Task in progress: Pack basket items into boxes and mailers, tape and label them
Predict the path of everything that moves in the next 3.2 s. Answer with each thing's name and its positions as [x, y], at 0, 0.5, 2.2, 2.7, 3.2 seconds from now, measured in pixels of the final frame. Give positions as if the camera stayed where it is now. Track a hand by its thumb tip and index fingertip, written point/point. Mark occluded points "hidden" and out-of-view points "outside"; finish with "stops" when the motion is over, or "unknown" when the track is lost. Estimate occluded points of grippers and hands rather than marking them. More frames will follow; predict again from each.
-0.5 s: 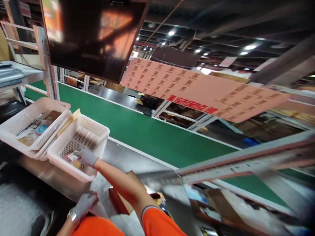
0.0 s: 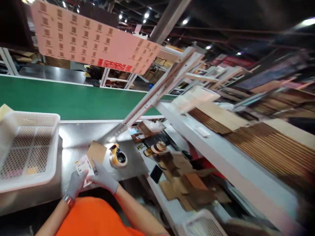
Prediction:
white shipping label: [85, 169] [110, 179] [141, 200] [143, 198] [146, 196]
right hand: [88, 180]/[88, 163] [123, 187]/[118, 190] [143, 208]/[139, 212] unknown

